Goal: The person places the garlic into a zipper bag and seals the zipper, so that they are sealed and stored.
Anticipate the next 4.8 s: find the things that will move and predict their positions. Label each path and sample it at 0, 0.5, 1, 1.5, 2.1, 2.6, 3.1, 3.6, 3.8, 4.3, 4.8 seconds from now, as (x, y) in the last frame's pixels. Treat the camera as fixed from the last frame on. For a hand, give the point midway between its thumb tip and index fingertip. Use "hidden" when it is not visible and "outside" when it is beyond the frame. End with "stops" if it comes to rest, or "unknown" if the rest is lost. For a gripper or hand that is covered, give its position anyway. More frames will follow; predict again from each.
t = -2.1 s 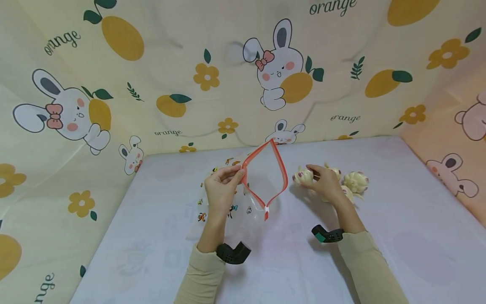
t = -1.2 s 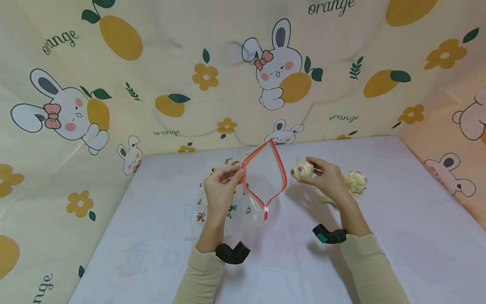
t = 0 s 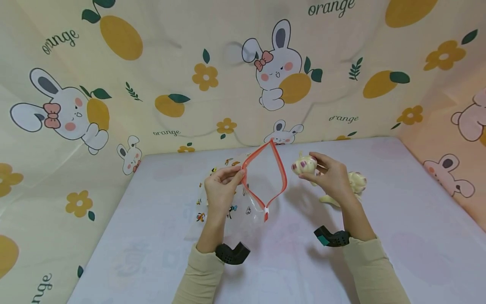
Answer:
white garlic bulb with purple marks: (305, 165) (305, 165) (304, 165) (303, 165) (301, 166) (299, 167) (295, 169) (290, 171) (289, 171) (285, 173) (283, 175)
right hand: (310, 165) (310, 164) (308, 164) (308, 163) (305, 165) (302, 165) (300, 167) (296, 168) (294, 169) (291, 171) (289, 173)

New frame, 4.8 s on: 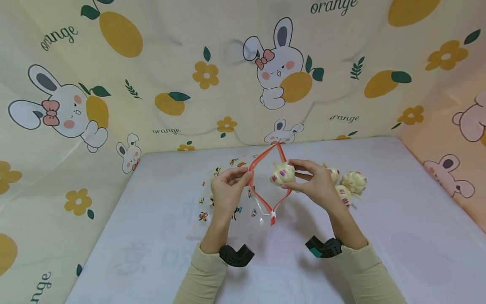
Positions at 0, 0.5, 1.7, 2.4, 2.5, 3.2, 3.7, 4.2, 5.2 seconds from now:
right hand: (290, 172) (288, 174) (291, 171) (299, 174) (302, 176) (327, 183) (339, 184) (346, 186) (343, 194)

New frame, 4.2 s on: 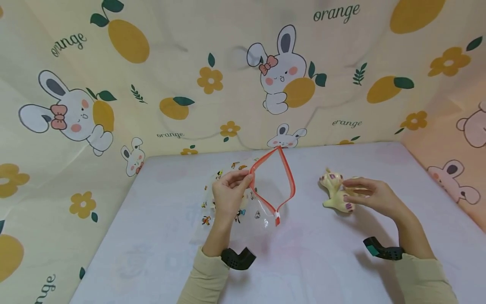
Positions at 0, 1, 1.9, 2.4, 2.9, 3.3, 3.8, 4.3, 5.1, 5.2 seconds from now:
white garlic bulb with purple marks: (342, 202) (342, 201) (342, 201) (340, 202) (336, 196) (331, 188) (327, 185) (324, 180) (317, 176) (317, 176)
right hand: (349, 191) (346, 198) (346, 201) (345, 200) (342, 195) (338, 189) (332, 184) (330, 179) (323, 175) (322, 175)

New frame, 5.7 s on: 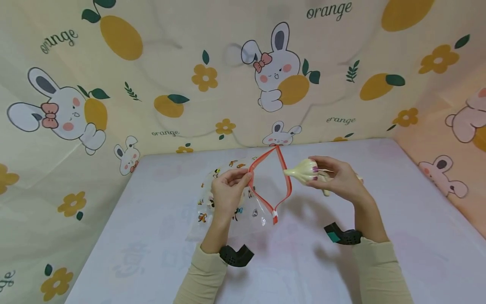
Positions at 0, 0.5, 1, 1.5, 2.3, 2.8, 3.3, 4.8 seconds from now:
white garlic bulb with purple marks: (306, 172) (301, 173) (292, 176) (285, 180) (280, 185) (276, 188) (259, 186) (259, 189)
right hand: (312, 171) (307, 172) (298, 176) (292, 179) (287, 185) (283, 188) (284, 187) (325, 172)

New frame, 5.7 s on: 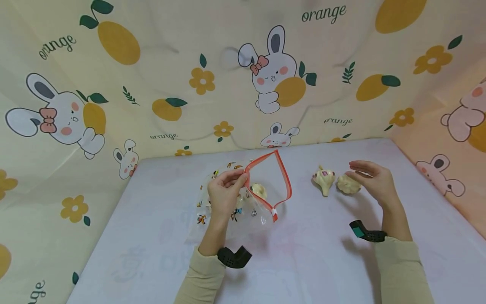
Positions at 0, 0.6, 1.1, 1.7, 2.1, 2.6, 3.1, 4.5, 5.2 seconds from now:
white garlic bulb with purple marks: (349, 184) (349, 184) (348, 183) (348, 183) (348, 183) (349, 181) (347, 175) (329, 166) (314, 169)
right hand: (354, 168) (356, 172) (354, 176) (352, 178) (352, 178) (354, 176) (352, 172) (337, 164) (320, 166)

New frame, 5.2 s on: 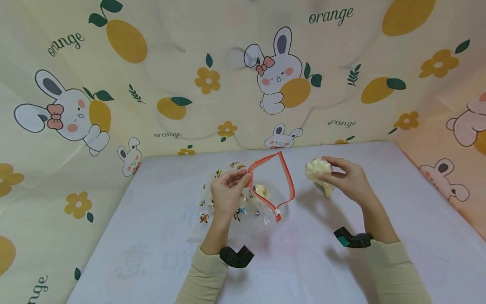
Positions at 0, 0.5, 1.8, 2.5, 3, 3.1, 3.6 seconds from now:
white garlic bulb with purple marks: (318, 170) (311, 172) (293, 178) (286, 181) (283, 184) (282, 185) (280, 187)
right hand: (324, 167) (317, 169) (300, 174) (294, 179) (289, 183) stops

